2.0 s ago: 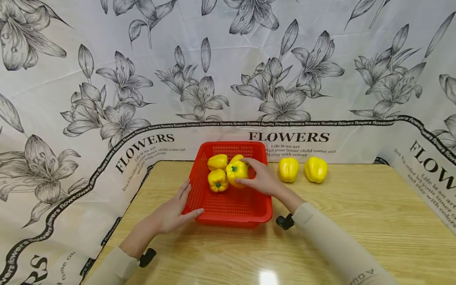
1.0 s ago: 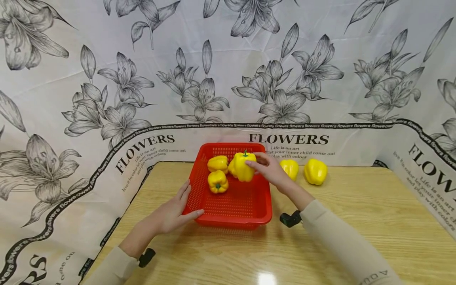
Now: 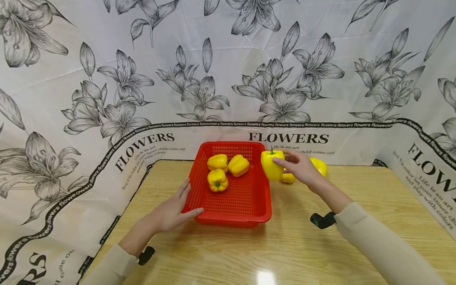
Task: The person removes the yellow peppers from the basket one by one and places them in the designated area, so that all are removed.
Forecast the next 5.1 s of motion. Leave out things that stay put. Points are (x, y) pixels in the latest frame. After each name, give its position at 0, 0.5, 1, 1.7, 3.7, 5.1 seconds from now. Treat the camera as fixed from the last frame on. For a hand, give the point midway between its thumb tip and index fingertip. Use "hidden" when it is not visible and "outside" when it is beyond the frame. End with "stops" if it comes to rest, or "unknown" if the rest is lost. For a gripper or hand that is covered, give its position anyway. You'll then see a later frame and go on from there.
yellow bell pepper: (272, 165) (296, 162) (315, 161) (338, 162) hidden (343, 173)
right hand: (282, 154) (305, 152) (326, 150) (351, 152) unknown

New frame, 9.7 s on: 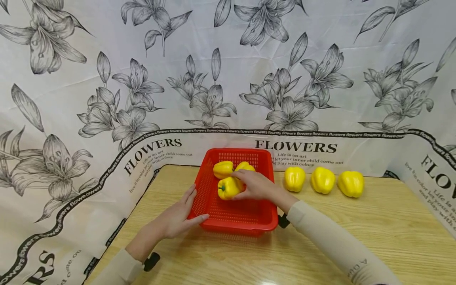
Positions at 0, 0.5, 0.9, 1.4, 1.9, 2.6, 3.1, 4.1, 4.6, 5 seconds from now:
yellow bell pepper: (230, 188) (236, 183) (250, 177) (266, 179) (282, 182) (294, 196) (295, 205) stops
right hand: (237, 186) (244, 178) (261, 170) (279, 172) (298, 174) (309, 188) (310, 196) (311, 196) (310, 194) (312, 189)

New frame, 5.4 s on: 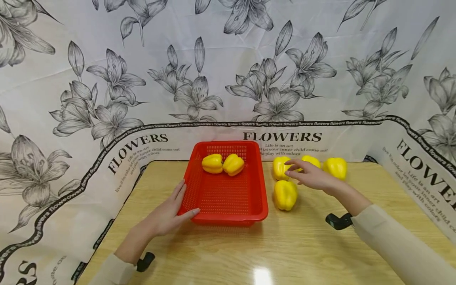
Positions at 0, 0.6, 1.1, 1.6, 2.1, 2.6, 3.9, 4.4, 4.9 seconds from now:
yellow bell pepper: (233, 165) (233, 165) (233, 165) (233, 166) (232, 165) (232, 164) (239, 151) (249, 155) (264, 164)
right hand: (291, 169) (259, 156) (241, 151) (241, 153) (244, 159) (242, 160) (247, 145) (255, 149) (270, 158)

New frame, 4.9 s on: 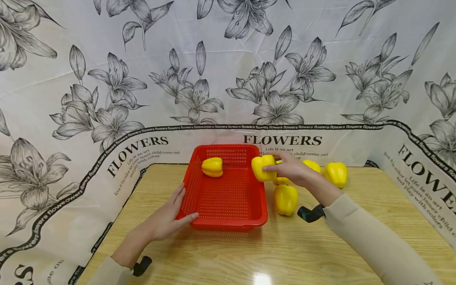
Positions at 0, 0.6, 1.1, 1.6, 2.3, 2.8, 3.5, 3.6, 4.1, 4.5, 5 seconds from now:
yellow bell pepper: (264, 168) (288, 175) (310, 182) (318, 192) (320, 197) stops
right hand: (269, 162) (295, 168) (317, 175) (325, 184) (329, 189) (329, 189) (339, 184) (339, 183) (322, 180) (300, 181) (268, 179)

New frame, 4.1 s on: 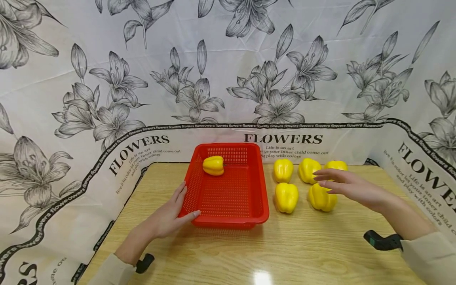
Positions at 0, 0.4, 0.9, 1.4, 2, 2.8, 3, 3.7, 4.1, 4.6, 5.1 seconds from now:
yellow bell pepper: (213, 165) (213, 165) (213, 165) (213, 165) (213, 165) (212, 161) (211, 160) (210, 160) (211, 155) (224, 153) (246, 156)
right hand: (323, 179) (301, 179) (270, 177) (240, 161) (230, 156) (224, 161) (221, 157) (218, 157) (218, 149) (231, 145) (256, 147)

